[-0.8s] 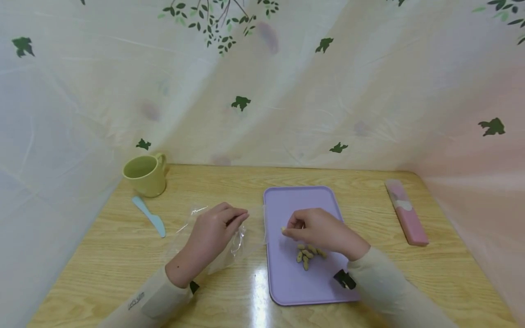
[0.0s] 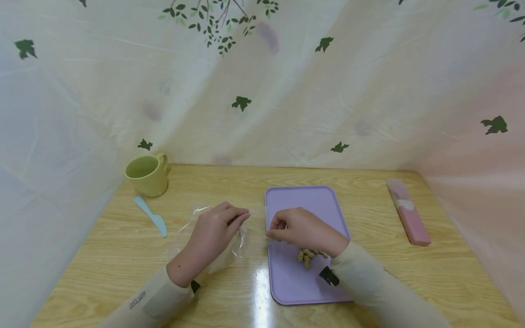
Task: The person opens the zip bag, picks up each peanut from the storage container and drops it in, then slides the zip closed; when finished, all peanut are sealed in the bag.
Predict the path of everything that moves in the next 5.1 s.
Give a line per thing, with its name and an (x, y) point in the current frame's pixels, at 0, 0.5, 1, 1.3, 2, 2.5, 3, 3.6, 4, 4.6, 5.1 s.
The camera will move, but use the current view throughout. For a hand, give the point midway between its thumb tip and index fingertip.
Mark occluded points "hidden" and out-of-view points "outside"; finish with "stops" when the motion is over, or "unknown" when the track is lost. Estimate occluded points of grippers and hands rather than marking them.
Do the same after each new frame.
peanut in shell: (323, 254) (323, 254) (323, 254) (323, 254) (321, 253) (319, 252) (320, 242) (292, 234) (273, 234) (252, 229) (252, 229)
right hand: (271, 236) (287, 231) (308, 236) (316, 240) (322, 253) (321, 255) (322, 245) (295, 237) (276, 237) (276, 236) (297, 233)

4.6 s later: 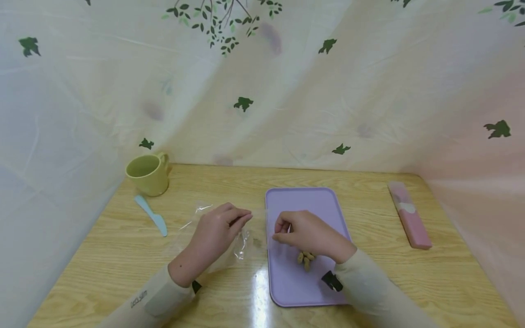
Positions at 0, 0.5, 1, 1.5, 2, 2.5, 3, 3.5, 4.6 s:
clear plastic zip bag: (223, 239) (222, 238) (226, 222) (226, 224) (225, 226) (223, 233) (223, 233) (221, 237) (220, 237)
peanut in shell: (312, 249) (312, 249) (312, 249) (310, 236) (306, 240) (305, 247) (296, 231) (266, 238) hidden
left hand: (251, 218) (251, 218) (253, 204) (252, 205) (250, 208) (250, 214) stops
right hand: (277, 237) (298, 234) (311, 228) (312, 237) (309, 243) (309, 249) (299, 234) (270, 238) (291, 232)

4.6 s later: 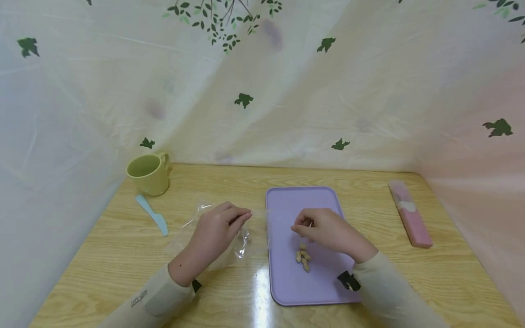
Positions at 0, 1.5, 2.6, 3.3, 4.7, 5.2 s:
peanut in shell: (303, 247) (302, 248) (270, 237) hidden hidden hidden
peanut in shell: (306, 256) (306, 256) (306, 256) (306, 256) (305, 257) (299, 242)
right hand: (294, 230) (304, 250) (272, 237) (277, 234) (309, 262) (304, 246)

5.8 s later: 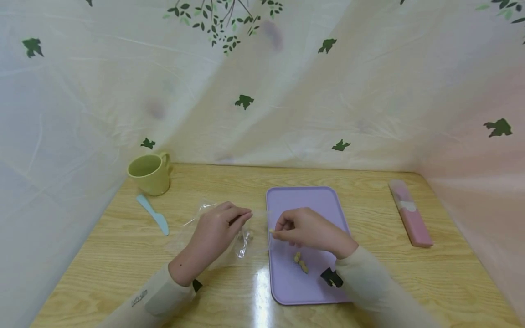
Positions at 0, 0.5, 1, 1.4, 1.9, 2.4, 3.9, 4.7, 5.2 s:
peanut in shell: (272, 231) (256, 240) (256, 240) (256, 240) (256, 240) (256, 240) hidden hidden hidden
peanut in shell: (297, 257) (297, 257) (297, 257) (297, 257) (295, 257) (291, 256) (256, 246) hidden hidden
right hand: (277, 237) (269, 240) (285, 235) (300, 246) (300, 256) (294, 256) (269, 235) (296, 247) (304, 269)

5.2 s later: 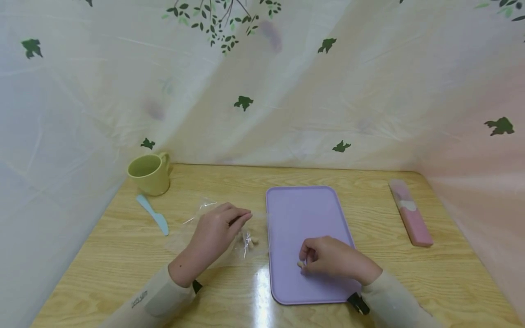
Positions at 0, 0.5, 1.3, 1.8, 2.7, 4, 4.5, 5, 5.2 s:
clear plastic zip bag: (223, 236) (223, 236) (223, 236) (223, 236) (223, 235) (230, 234) (234, 235) (235, 233) (237, 232)
peanut in shell: (302, 265) (301, 266) (278, 239) (257, 245) (257, 245) hidden hidden hidden hidden
left hand: (251, 217) (250, 217) (250, 218) (250, 217) (252, 216) (250, 206) (255, 211) (251, 179) (258, 183)
right hand: (304, 267) (305, 270) (282, 243) (273, 238) (285, 235) (266, 251) (272, 245) (278, 237) (279, 236)

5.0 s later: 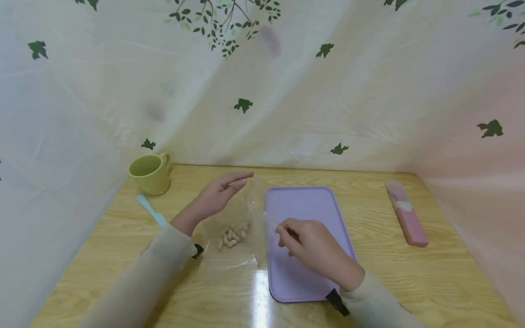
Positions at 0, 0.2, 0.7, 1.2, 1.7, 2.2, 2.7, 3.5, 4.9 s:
clear plastic zip bag: (235, 232) (237, 231) (242, 226) (250, 227) (249, 234) (248, 244) (250, 252) (250, 253) (235, 267)
left hand: (250, 179) (257, 183) (239, 179) (234, 184) (240, 197) (249, 209) (258, 219) (259, 223) (195, 225)
right hand: (276, 236) (277, 235) (289, 226) (296, 221) (293, 225) (272, 226) (270, 227) (269, 230) (295, 238)

